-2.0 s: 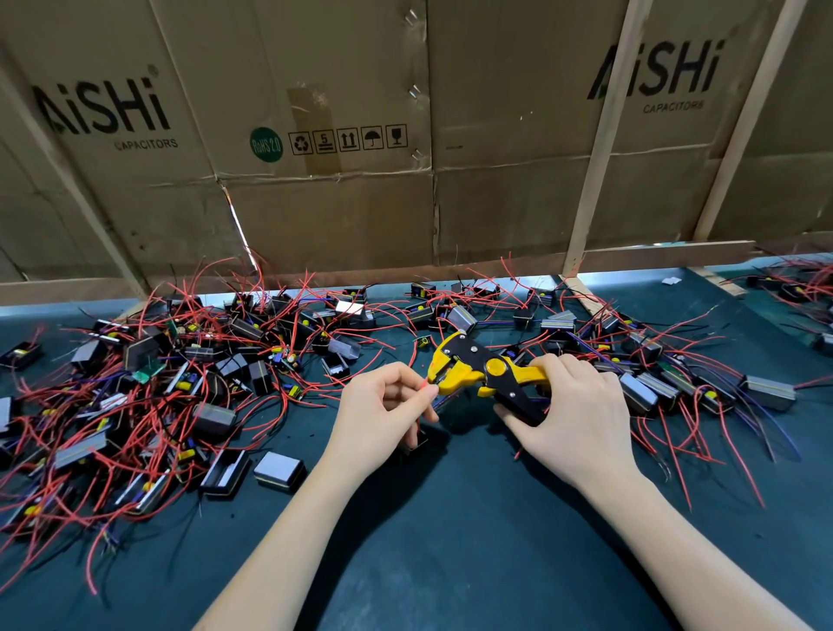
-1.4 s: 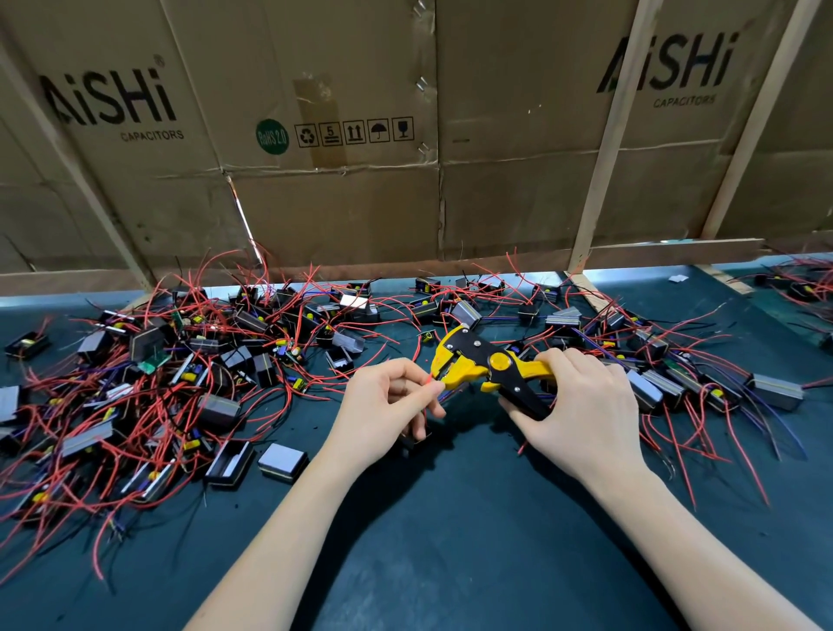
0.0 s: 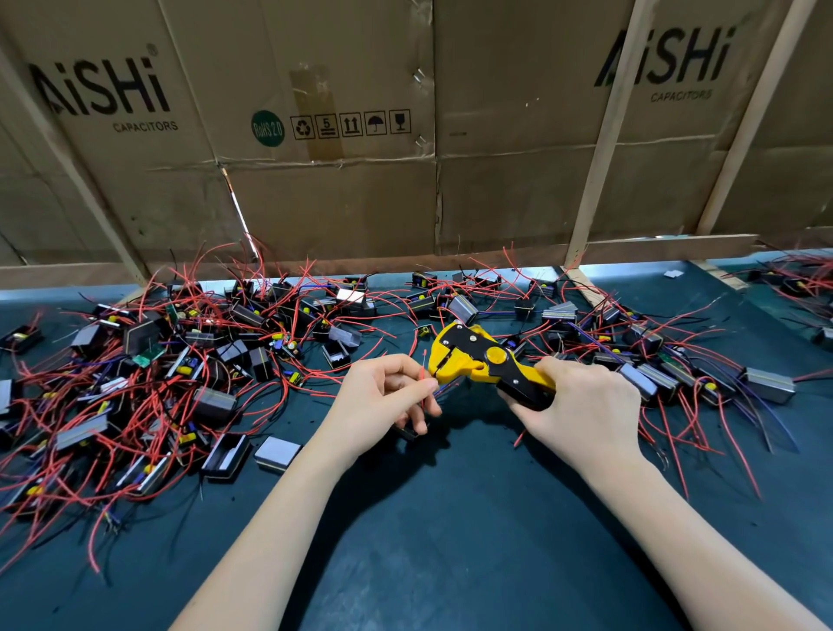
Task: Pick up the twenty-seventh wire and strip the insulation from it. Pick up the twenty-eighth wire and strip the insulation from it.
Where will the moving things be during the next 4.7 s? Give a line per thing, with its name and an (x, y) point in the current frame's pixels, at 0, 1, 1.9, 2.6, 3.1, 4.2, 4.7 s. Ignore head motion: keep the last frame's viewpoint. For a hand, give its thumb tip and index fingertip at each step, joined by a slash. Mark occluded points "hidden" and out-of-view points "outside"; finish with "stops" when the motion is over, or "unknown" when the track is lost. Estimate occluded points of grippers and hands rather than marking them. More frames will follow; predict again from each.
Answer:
yellow and black wire stripper: (489, 362) (597, 301) (569, 324) (582, 323) (575, 324) (546, 328) (502, 365)
small black module with red and blue wires: (409, 424) (548, 352) (506, 350) stops
small black module with red wires: hidden hidden hidden (259, 357) (373, 363) (422, 420) (422, 423)
left hand: (430, 383)/(426, 393) (508, 374)/(511, 325) (275, 369)/(272, 346) (254, 336)/(256, 331) (368, 377)/(391, 357) (438, 394)/(437, 402) (439, 392)/(442, 406)
right hand: (504, 400)/(539, 394) (575, 330)/(615, 324) (543, 345)/(539, 359) (557, 338)/(546, 350) (553, 340)/(544, 355) (520, 366)/(546, 365) (520, 404)/(550, 373)

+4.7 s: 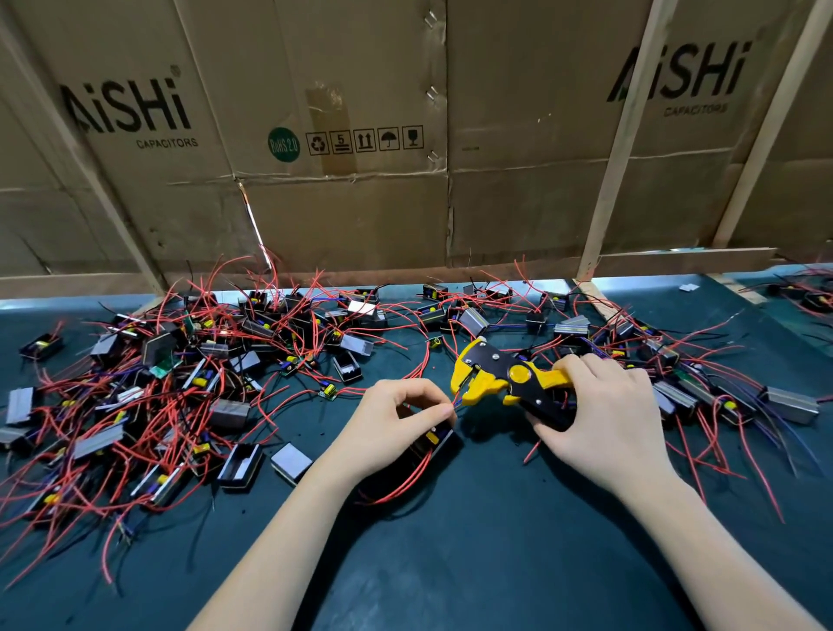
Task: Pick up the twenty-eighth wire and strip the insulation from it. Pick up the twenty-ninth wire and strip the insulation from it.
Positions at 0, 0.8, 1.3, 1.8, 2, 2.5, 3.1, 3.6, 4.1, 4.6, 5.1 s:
yellow and black wire stripper: (513, 380) (506, 382) (508, 374) (580, 334) (593, 325) (567, 344) (576, 343) (592, 337) (553, 354) (547, 353) (529, 369)
small black module with red wires: (432, 438) (427, 438) (425, 428) (455, 434) hidden hidden hidden hidden hidden hidden hidden
small black module with red and purple wires: hidden hidden hidden hidden hidden (205, 348) (203, 339) (413, 403) (415, 418) (412, 424) (352, 361)
left hand: (450, 408)/(452, 422) (444, 409)/(447, 428) (443, 399)/(445, 418) (454, 402)/(461, 407) (489, 427)/(489, 361) (205, 365)/(201, 344) (214, 339)/(201, 331) (407, 396)/(412, 402) (412, 404)/(430, 404) (428, 414)/(421, 406) (360, 367)/(355, 347)
right hand: (532, 420)/(563, 389) (529, 419)/(558, 399) (525, 414)/(559, 411) (566, 364)/(606, 351) (576, 358)/(619, 348) (528, 372)/(523, 394) (547, 365)/(558, 389) (553, 361)/(535, 371) (526, 394)/(511, 390) (526, 392)/(554, 392) (528, 407)/(563, 393)

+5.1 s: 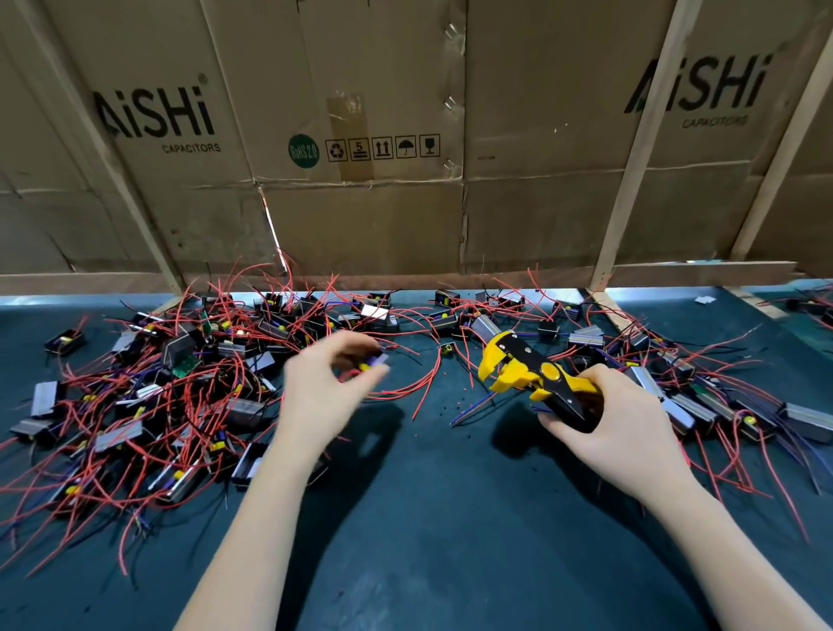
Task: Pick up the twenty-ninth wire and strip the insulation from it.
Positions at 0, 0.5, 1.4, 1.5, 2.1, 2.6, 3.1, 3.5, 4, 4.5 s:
small black module with red and purple wires: (366, 364) (324, 352) (352, 304) stops
small black module with red and black wires: hidden hidden hidden (293, 410) (407, 437) (408, 422) (415, 429) (425, 434) (468, 416) (493, 410)
left hand: (373, 370)/(369, 351) (334, 357)/(328, 324) (266, 324)/(270, 324) (295, 320)/(301, 320) (357, 341)/(370, 338) (429, 435)/(417, 414) (430, 436)/(423, 428) (422, 418)/(426, 414) (469, 419)/(456, 405) (492, 415)/(475, 397)
right hand: (539, 416)/(576, 403) (539, 419)/(574, 405) (538, 421)/(575, 405) (538, 421)/(573, 404) (539, 421)/(574, 403) (542, 418)/(576, 402) (540, 418)/(577, 400) (540, 421)/(577, 403) (508, 411)/(527, 413) (495, 414)/(485, 402)

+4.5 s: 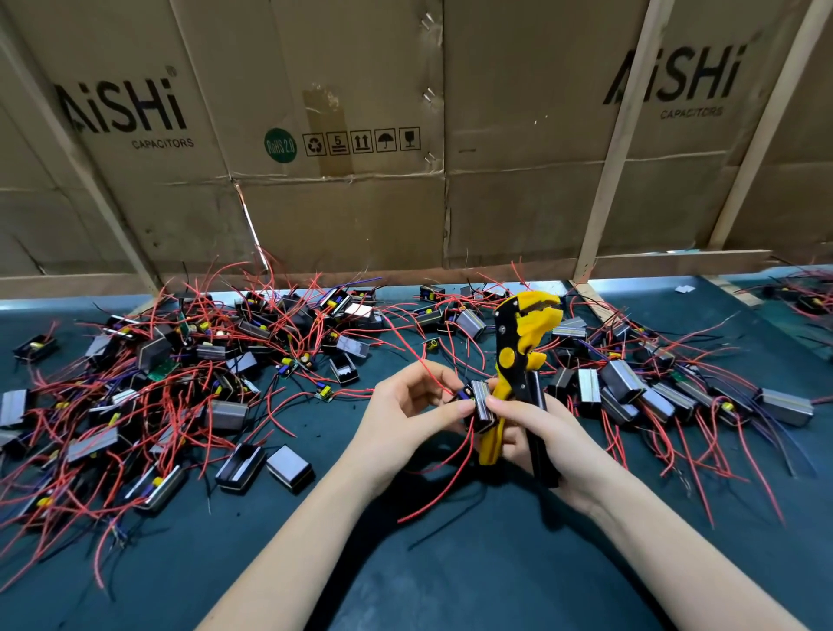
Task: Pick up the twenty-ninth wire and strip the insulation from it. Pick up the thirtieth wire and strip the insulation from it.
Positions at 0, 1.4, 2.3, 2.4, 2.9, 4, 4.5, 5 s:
small black module with red and black wires: (478, 405) (483, 413) (481, 403) (479, 407) (436, 424) (415, 451) stops
left hand: (476, 410)/(459, 393) (472, 414)/(467, 407) (462, 398)/(455, 406) (463, 397)/(460, 402) (428, 382)/(437, 387) (435, 380)/(435, 392) stops
right hand: (479, 409)/(470, 397) (488, 411)/(464, 402) (484, 408)/(474, 384) (483, 410)/(474, 386) (474, 427)/(477, 401) (515, 408)/(554, 394) (510, 412)/(549, 396) (511, 412)/(550, 406)

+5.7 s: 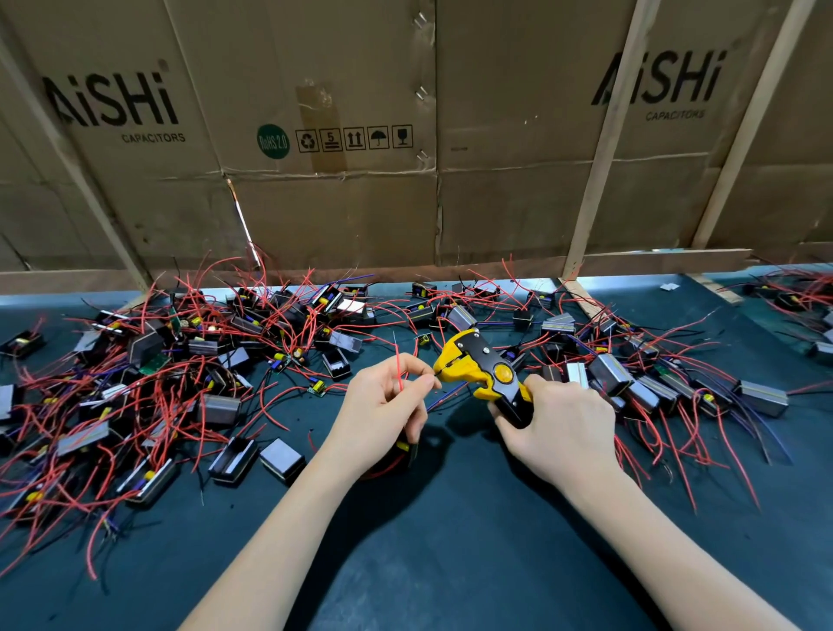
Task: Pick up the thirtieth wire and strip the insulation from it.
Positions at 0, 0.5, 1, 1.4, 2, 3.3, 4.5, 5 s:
yellow and black wire stripper: (491, 375) (461, 374) (463, 369) (506, 350) (486, 360) (480, 370) (496, 358) (490, 356)
left hand: (426, 375)/(428, 390) (418, 354)/(403, 399) (417, 354)/(402, 399) (412, 366)/(426, 379) (418, 366)/(411, 375) (413, 378)/(418, 400) (433, 369)/(419, 391) (416, 362)/(422, 388)
right hand: (489, 406)/(530, 409) (458, 423)/(485, 374) (485, 413)/(525, 376) (510, 392)/(559, 376) (494, 404)/(543, 385) (487, 409)/(535, 403) (502, 395)/(552, 373) (497, 395)/(545, 372)

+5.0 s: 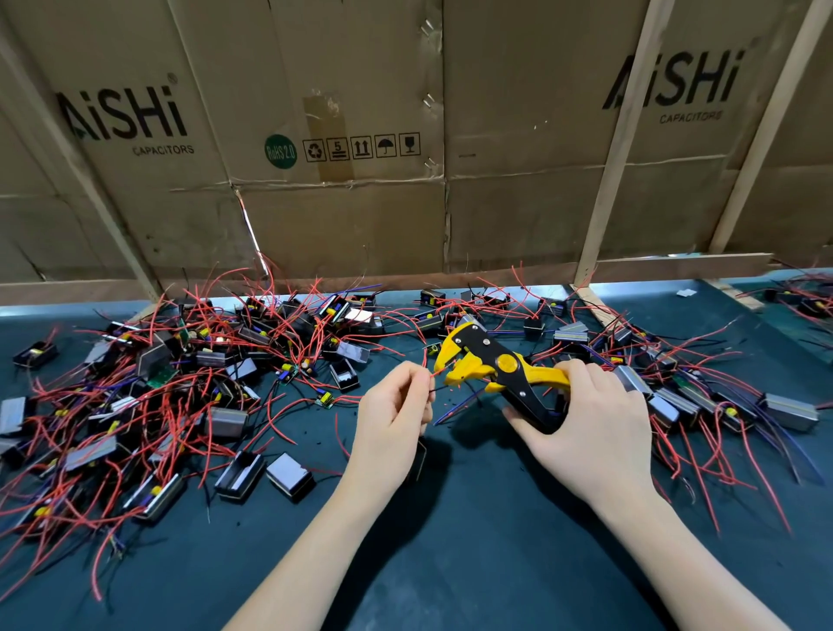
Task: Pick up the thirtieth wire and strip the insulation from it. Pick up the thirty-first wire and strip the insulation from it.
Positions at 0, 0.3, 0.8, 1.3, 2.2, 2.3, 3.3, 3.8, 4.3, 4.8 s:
yellow and black wire stripper: (501, 368) (501, 367) (499, 369) (527, 352) (579, 325) (557, 340) (541, 349) (554, 344) stops
grey ribbed module with red wires: (228, 423) (228, 423) (228, 423) (228, 423) (228, 423) (228, 423) (229, 394) (231, 402) (262, 369) (424, 437)
left hand: (425, 375)/(431, 403) (426, 377)/(435, 403) (426, 376)/(438, 405) (454, 403)/(433, 406) (353, 360)/(363, 343) (305, 361)/(314, 347) (214, 412)/(209, 386) (248, 426)/(218, 409) (272, 364)/(231, 336) (425, 452)/(431, 406)
right hand: (508, 408)/(559, 385) (513, 403)/(563, 386) (510, 418)/(561, 425) (524, 391)/(573, 368) (532, 369)/(547, 363) (520, 386)/(523, 375) (518, 387)/(520, 381) (529, 381)/(529, 375) (525, 382)/(526, 377) (522, 378)/(530, 378)

